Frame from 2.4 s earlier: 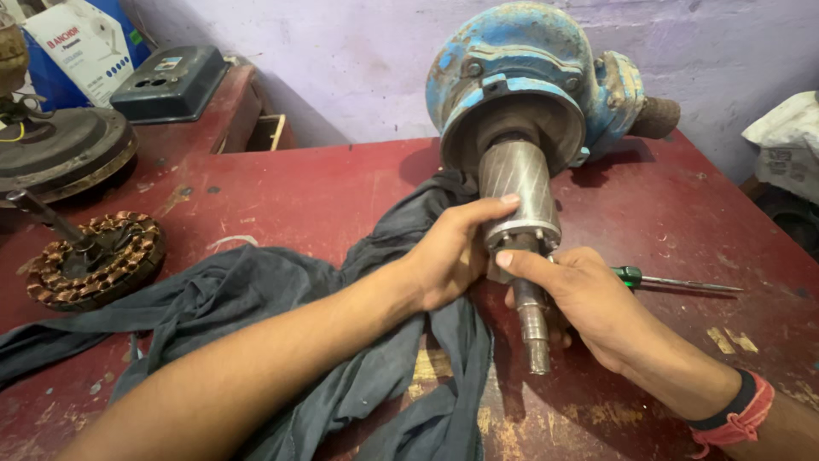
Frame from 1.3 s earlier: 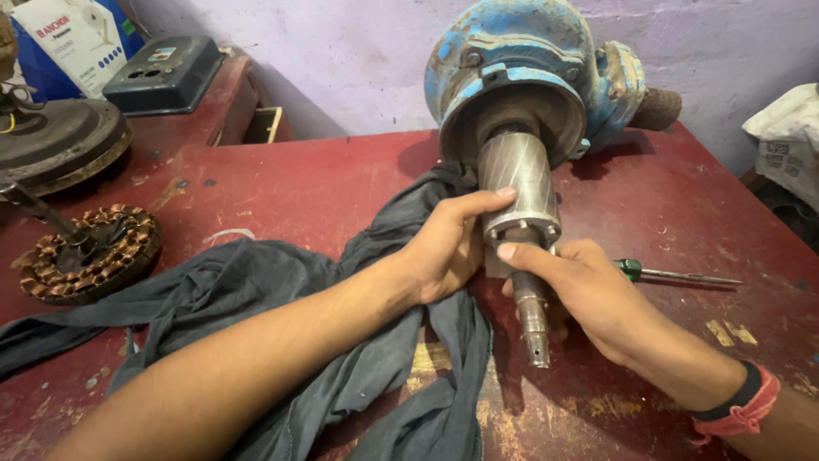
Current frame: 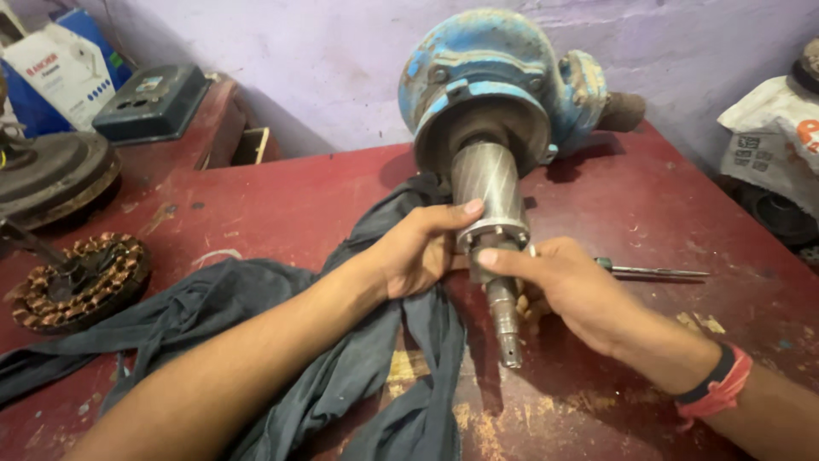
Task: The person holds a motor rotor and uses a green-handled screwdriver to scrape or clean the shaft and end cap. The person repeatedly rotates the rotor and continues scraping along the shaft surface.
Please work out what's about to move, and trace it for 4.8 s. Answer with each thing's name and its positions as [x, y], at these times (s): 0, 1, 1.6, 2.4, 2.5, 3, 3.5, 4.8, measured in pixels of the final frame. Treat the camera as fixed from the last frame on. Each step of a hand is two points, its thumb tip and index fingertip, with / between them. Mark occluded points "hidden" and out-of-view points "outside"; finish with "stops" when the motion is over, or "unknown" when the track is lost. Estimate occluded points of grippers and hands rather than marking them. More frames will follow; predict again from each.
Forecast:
strip of sandpaper: [486, 265] [507, 254] [498, 243] [493, 239] [497, 242] [495, 243] stops
left hand: [475, 202]/[505, 217] [504, 273]/[501, 247] [516, 319]/[465, 237] [514, 306]/[480, 249] [513, 294]/[471, 239] [527, 336]/[510, 255] [499, 280]/[504, 263] [510, 285]/[481, 247]
right hand: [494, 255]/[501, 294] [520, 260]/[517, 285] [505, 265]/[516, 242] [506, 254]/[513, 235] [511, 261]/[520, 247] [514, 256]/[507, 272] [511, 261]/[505, 277] [502, 238]/[495, 272]

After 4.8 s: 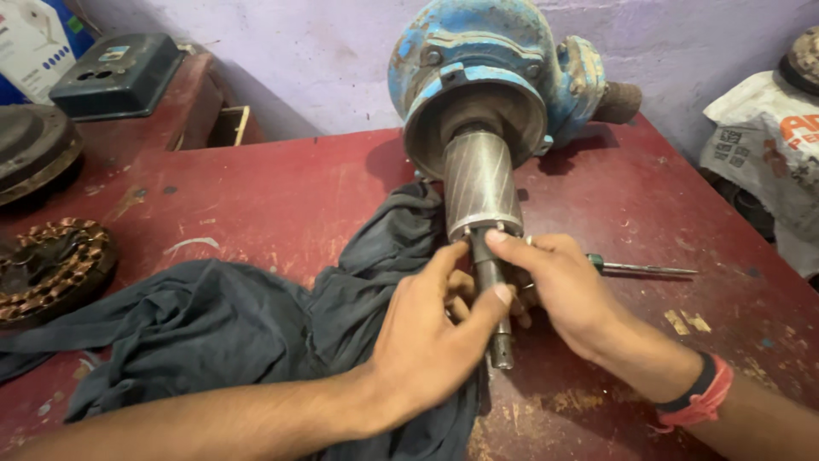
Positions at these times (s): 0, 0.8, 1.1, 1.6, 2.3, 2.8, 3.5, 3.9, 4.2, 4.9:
strip of sandpaper: [484, 246] [459, 279] [461, 257] [464, 286] [463, 276] [458, 258] [490, 251] stops
left hand: [504, 292]/[474, 247] [429, 208]/[446, 183] [456, 198]/[478, 204] [447, 192]/[485, 207] [461, 191]/[488, 215] [460, 195]/[493, 213] [465, 263]/[483, 211] [476, 250]/[480, 210] [473, 242]/[476, 205] [472, 244]/[471, 203]
right hand: [496, 237]/[487, 273] [470, 271]/[470, 307] [475, 253]/[464, 283] [467, 269]/[461, 303] [464, 268]/[469, 305] [468, 255]/[464, 288] [483, 253]/[511, 293] [495, 240]/[508, 291] [500, 240]/[503, 284] [501, 249]/[496, 282]

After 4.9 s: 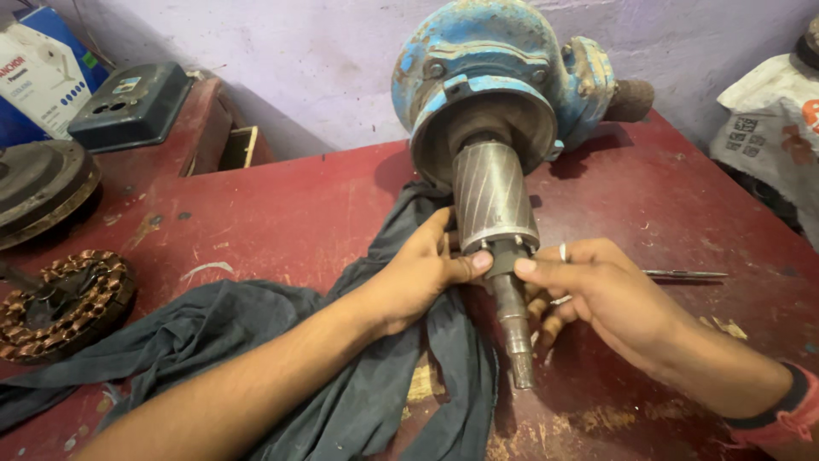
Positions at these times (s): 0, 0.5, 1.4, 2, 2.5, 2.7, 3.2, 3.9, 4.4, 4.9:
strip of sandpaper: [503, 259] [503, 259] [499, 266] [501, 271] [497, 270] [497, 270] [497, 269] [494, 273] [503, 264] [512, 262]
right hand: [519, 259]/[516, 294] [520, 254]/[499, 291] [516, 256]/[498, 282] [522, 252]/[501, 279] [515, 250]/[499, 280] [510, 250]/[497, 279] [512, 250]/[494, 279] [512, 254]/[516, 284] [513, 261]/[524, 298] [526, 259]/[537, 293]

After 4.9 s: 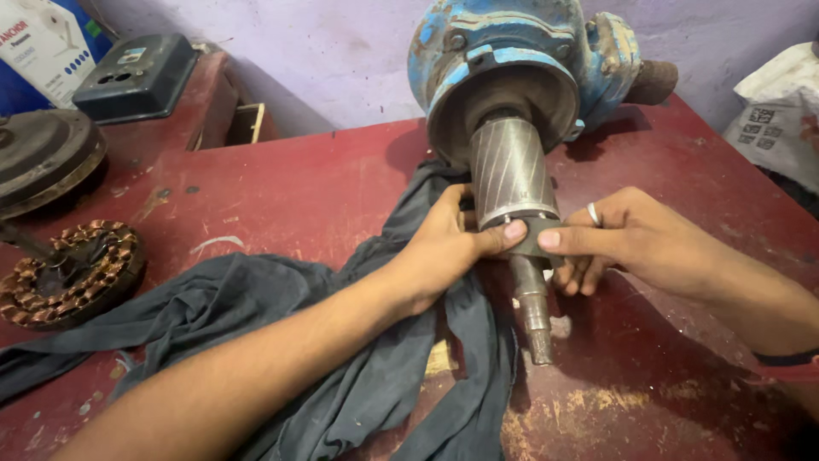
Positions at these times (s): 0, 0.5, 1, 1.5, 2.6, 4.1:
strip of sandpaper: [534, 239] [531, 242] [618, 319] [537, 400] stops
green-handled screwdriver: [675, 254] [675, 254] [675, 254] [652, 250] [698, 225] [657, 263]
left hand: [517, 227]/[492, 195] [517, 229]/[491, 194] [537, 246]/[508, 195] [544, 261]/[515, 191] [536, 263]/[510, 182] [474, 176]/[520, 193]
right hand: [547, 237]/[555, 273] [535, 245]/[550, 277] [657, 341]/[673, 335] [676, 272]/[681, 252] [617, 235]/[639, 232] [591, 255]/[614, 251]

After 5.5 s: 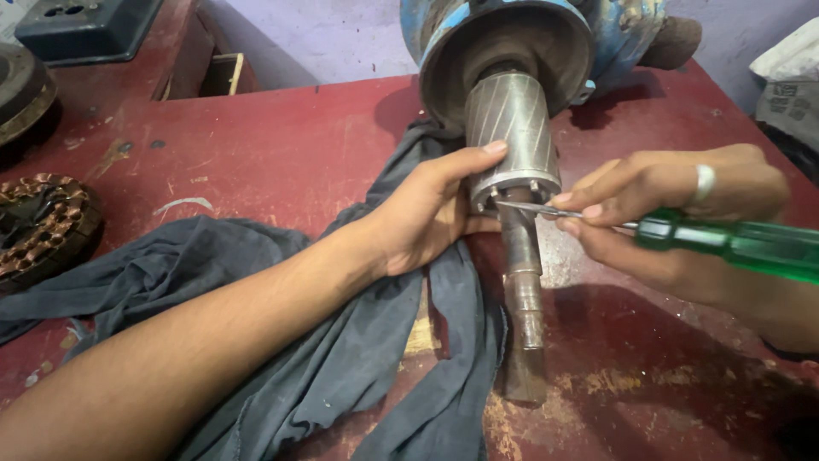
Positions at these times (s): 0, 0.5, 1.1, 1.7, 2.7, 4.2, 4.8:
green-handled screwdriver: [658, 230] [694, 207] [685, 247] [683, 252] [681, 265] [654, 265] [684, 266]
left hand: [492, 147]/[527, 163] [508, 143]/[538, 186] [504, 144]/[540, 176] [500, 149]/[536, 172] [502, 144]/[527, 171] stops
right hand: [596, 226]/[618, 221] [607, 209]/[629, 205] [565, 217]/[565, 201] [562, 218]/[561, 207] [563, 226]/[572, 218] [547, 235]/[546, 216] [564, 233]/[568, 221]

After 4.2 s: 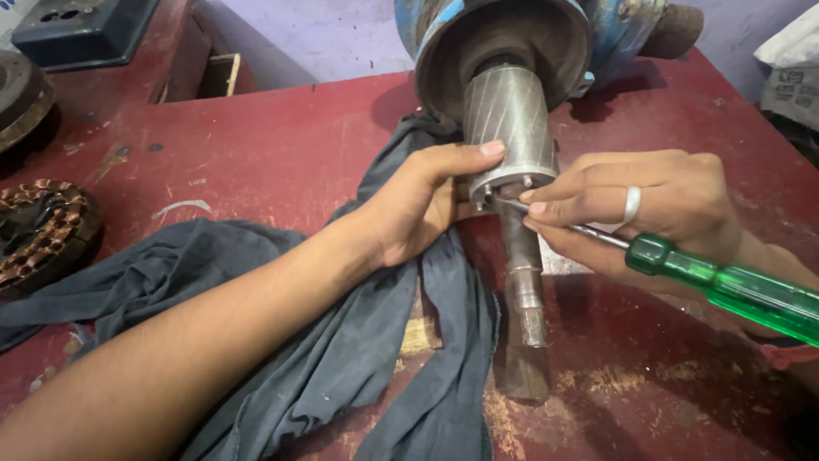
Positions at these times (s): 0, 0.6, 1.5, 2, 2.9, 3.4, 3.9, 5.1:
green-handled screwdriver: [650, 255] [681, 255] [686, 248] [687, 241] [683, 248] [692, 243] [678, 241] [661, 256]
right hand: [543, 228]/[541, 209] [559, 225]/[563, 214] [563, 221]/[561, 207] [562, 217]/[571, 206] [560, 221]/[564, 210] [566, 212]/[571, 204] [555, 218]/[560, 204] [547, 225]/[551, 215]

